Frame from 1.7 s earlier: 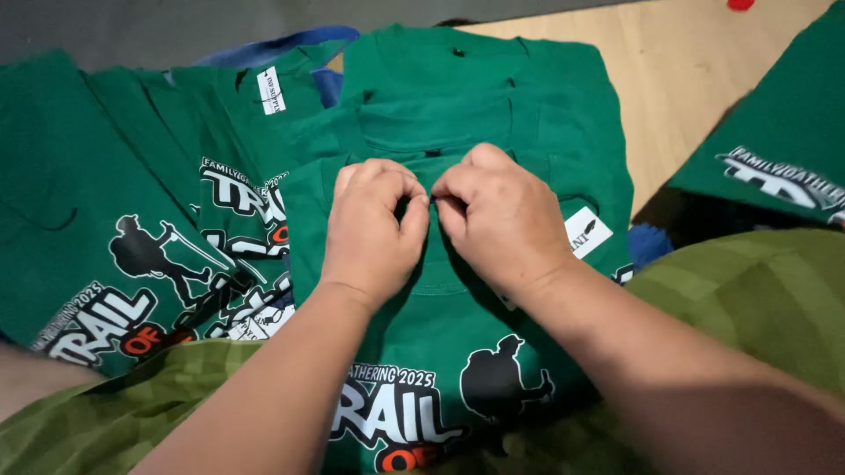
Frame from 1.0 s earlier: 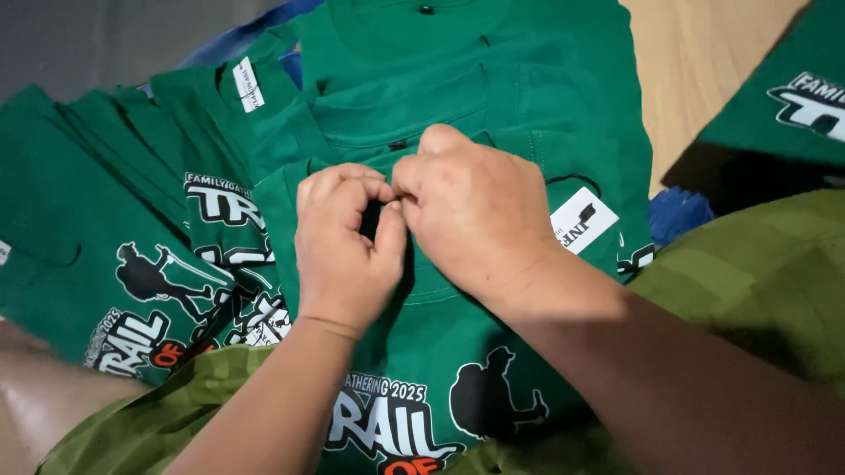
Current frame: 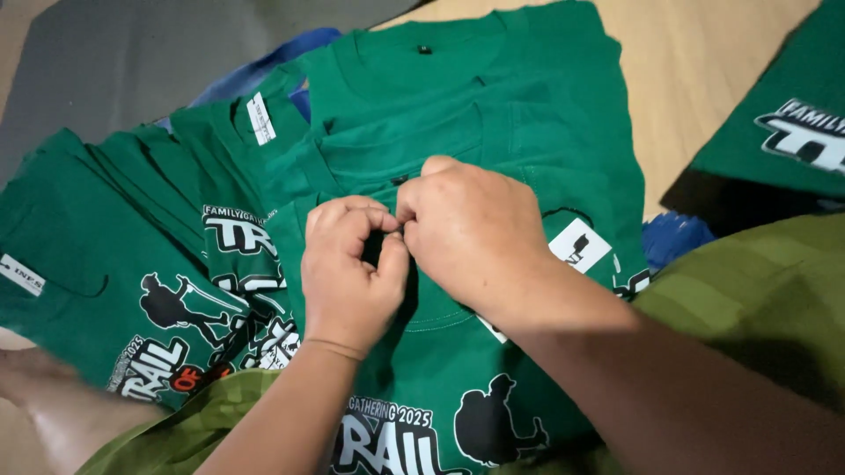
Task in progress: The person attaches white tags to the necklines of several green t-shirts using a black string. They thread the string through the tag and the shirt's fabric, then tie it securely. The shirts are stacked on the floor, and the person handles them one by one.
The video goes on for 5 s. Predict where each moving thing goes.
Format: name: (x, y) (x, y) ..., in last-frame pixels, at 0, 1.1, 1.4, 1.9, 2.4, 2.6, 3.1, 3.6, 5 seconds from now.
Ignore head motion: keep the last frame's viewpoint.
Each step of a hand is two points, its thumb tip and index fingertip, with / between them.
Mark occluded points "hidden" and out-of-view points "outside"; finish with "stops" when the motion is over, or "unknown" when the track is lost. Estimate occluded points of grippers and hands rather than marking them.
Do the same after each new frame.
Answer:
green printed t-shirt: (429, 359) (429, 374) stops
left hand: (393, 242)/(392, 227) (406, 244)/(399, 243) (406, 240)/(401, 240) (403, 233)/(402, 235) (393, 231)/(399, 239) (398, 233)/(403, 238) (395, 226)/(400, 233) stops
right hand: (417, 223)/(414, 230) (418, 235)/(425, 237) (414, 238)/(418, 241) (418, 232)/(417, 237) (418, 233)/(417, 237) (417, 240)/(415, 244) (419, 232)/(418, 237) stops

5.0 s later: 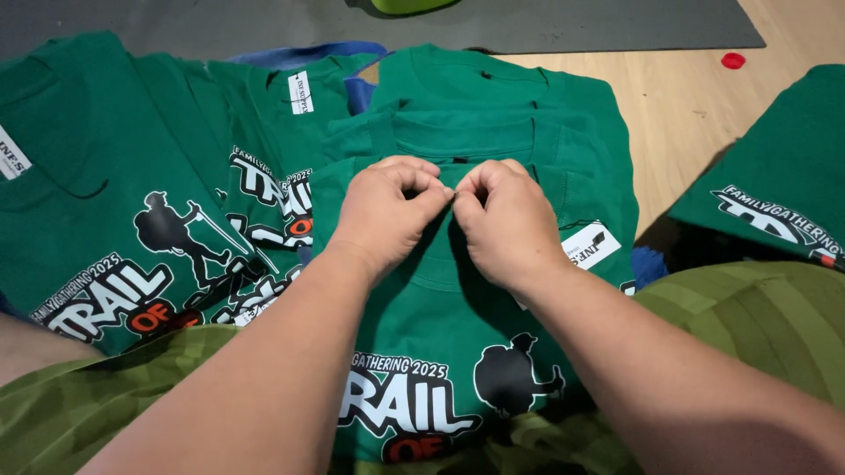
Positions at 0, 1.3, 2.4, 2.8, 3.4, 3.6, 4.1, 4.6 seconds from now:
green printed t-shirt: (449, 319) (439, 325) (439, 325) (439, 325) (443, 311) stops
white tag with black string: (574, 255) (458, 262) (443, 235) (443, 231) (461, 206) (462, 194) (463, 185) (464, 184)
left hand: (439, 197)/(442, 199) (381, 257)/(365, 243) (423, 276)/(425, 275) (469, 277)/(440, 289) (422, 246)/(427, 220) (423, 240)/(415, 224) (435, 258)/(408, 252) (417, 256)/(404, 266)
right hand: (468, 200)/(462, 208) (494, 231)/(509, 223) (454, 213)/(461, 224) (442, 234)/(461, 227) (467, 206)/(467, 194) (469, 192)/(476, 178) (465, 179)/(480, 181) (467, 185)/(479, 185)

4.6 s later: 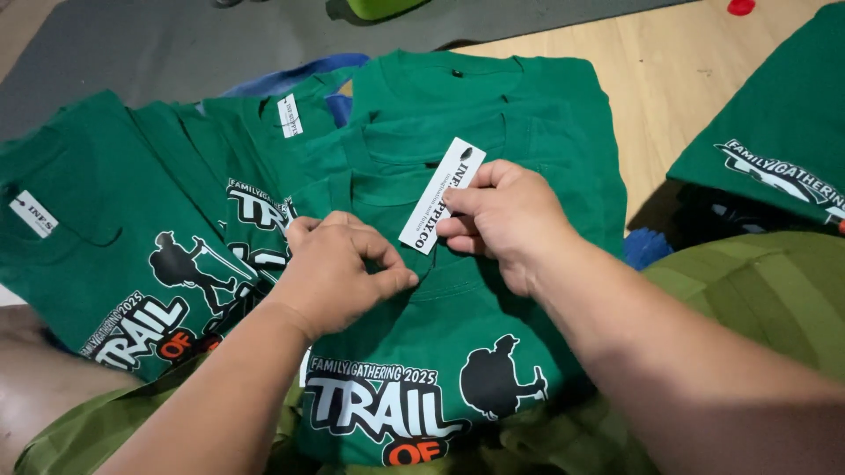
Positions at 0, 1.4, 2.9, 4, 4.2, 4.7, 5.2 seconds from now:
white tag with black string: (442, 195) (447, 227) (451, 220) (447, 230) stops
left hand: (405, 271)/(394, 283) (301, 335)/(306, 317) (440, 231)/(438, 198) (442, 223)/(431, 213) (449, 235)/(439, 225) (438, 235)/(435, 200) (448, 226)/(411, 170)
right hand: (445, 196)/(458, 193) (468, 216)/(474, 221) (458, 248)/(473, 218) (473, 208)/(476, 205) (472, 218)/(472, 221) (475, 216)/(476, 228) (476, 216)/(477, 228)

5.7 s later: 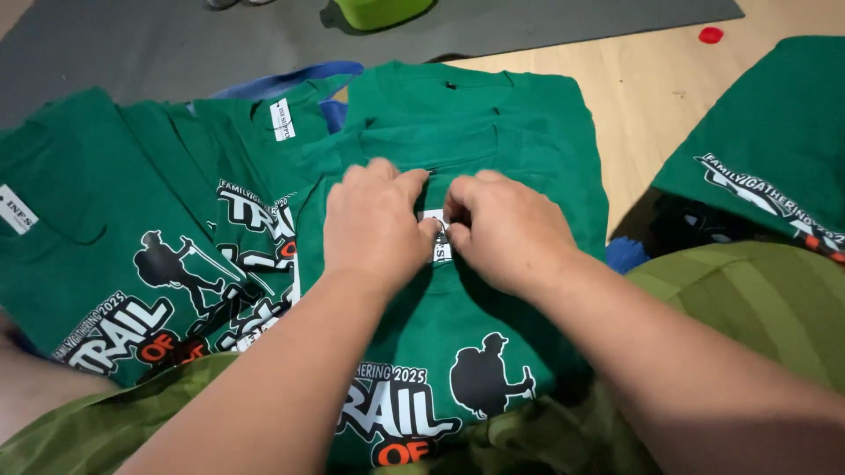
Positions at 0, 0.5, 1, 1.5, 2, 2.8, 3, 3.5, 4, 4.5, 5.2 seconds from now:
green printed t-shirt: (436, 319) (433, 327) (433, 335) (434, 326) (421, 299) (419, 270) (417, 284) (417, 276) (429, 268) (428, 267) (417, 264)
white tag with black string: (437, 236) (436, 248) (436, 248) (440, 243) (421, 206) (417, 175) (412, 191) (411, 189) (425, 178) stops
left hand: (429, 223)/(419, 178) (409, 235)/(402, 173) (402, 239)/(390, 223) (345, 227)/(335, 205) (252, 194)/(270, 192) (297, 212)/(281, 187) (334, 231)/(325, 222) (347, 218)/(326, 211) (335, 212)/(325, 193) (316, 159)/(314, 167) (328, 234)/(313, 203)
right hand: (462, 230)/(460, 226) (462, 240)/(461, 183) (484, 242)/(496, 209) (525, 216)/(535, 202) (553, 146)/(547, 129) (538, 189)/(547, 155) (507, 225)/(511, 190) (503, 209)/(508, 172) (512, 197)/(502, 173) (509, 200)/(498, 178) (503, 220)/(505, 174)

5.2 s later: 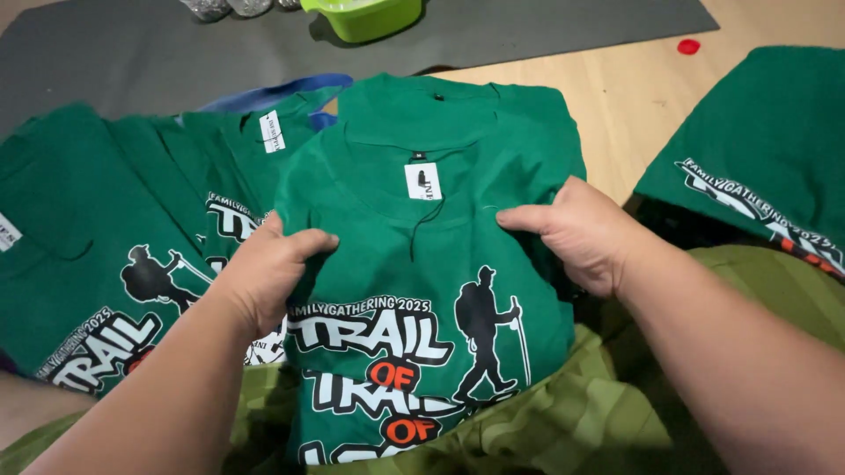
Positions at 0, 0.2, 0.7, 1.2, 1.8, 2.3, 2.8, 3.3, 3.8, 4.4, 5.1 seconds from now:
green printed t-shirt: (422, 267) (423, 271) (429, 280) (429, 274) (434, 275) (447, 270) (653, 198) (808, 192) (830, 178) (821, 187) (821, 187)
white tag with black string: (422, 182) (421, 190) (428, 195) (429, 191) (429, 189) (437, 187) (686, 124) (828, 111) outside outside outside
left hand: (337, 240)/(321, 212) (338, 252)/(328, 208) (332, 263)/(328, 222) (356, 259)/(344, 228) (360, 272)/(346, 245) (374, 261)/(370, 218) (599, 170)/(604, 131) (709, 138)/(747, 84) (709, 150)/(658, 115) (687, 176)/(698, 106) (751, 209)/(785, 155)
right hand: (503, 223)/(504, 181) (499, 219)/(503, 172) (503, 235)/(504, 199) (493, 228)/(500, 201) (524, 228)/(536, 203) (532, 237)/(543, 185) (750, 173)/(843, 116) outside outside outside (778, 209)/(836, 152)

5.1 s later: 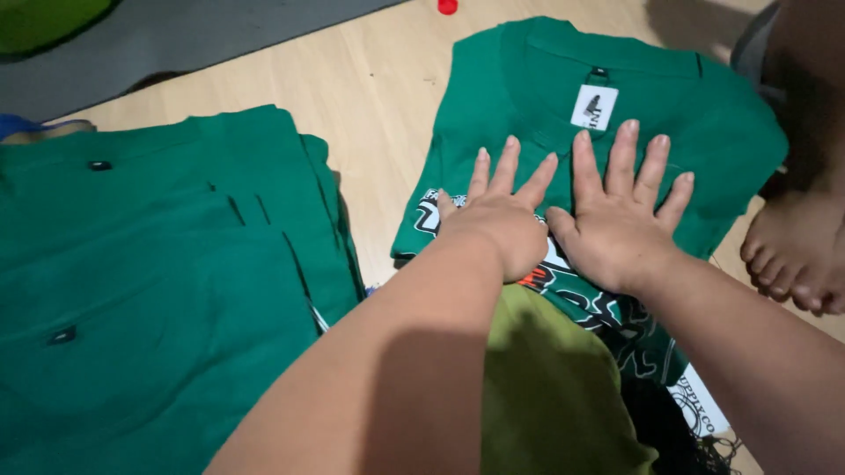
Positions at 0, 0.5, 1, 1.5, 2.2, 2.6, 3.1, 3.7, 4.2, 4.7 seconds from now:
left hand: (524, 235)/(546, 160) (331, 353)/(293, 276) outside outside outside outside outside outside outside outside
right hand: (555, 213)/(591, 141) (466, 253)/(482, 163) outside outside outside outside outside outside outside outside

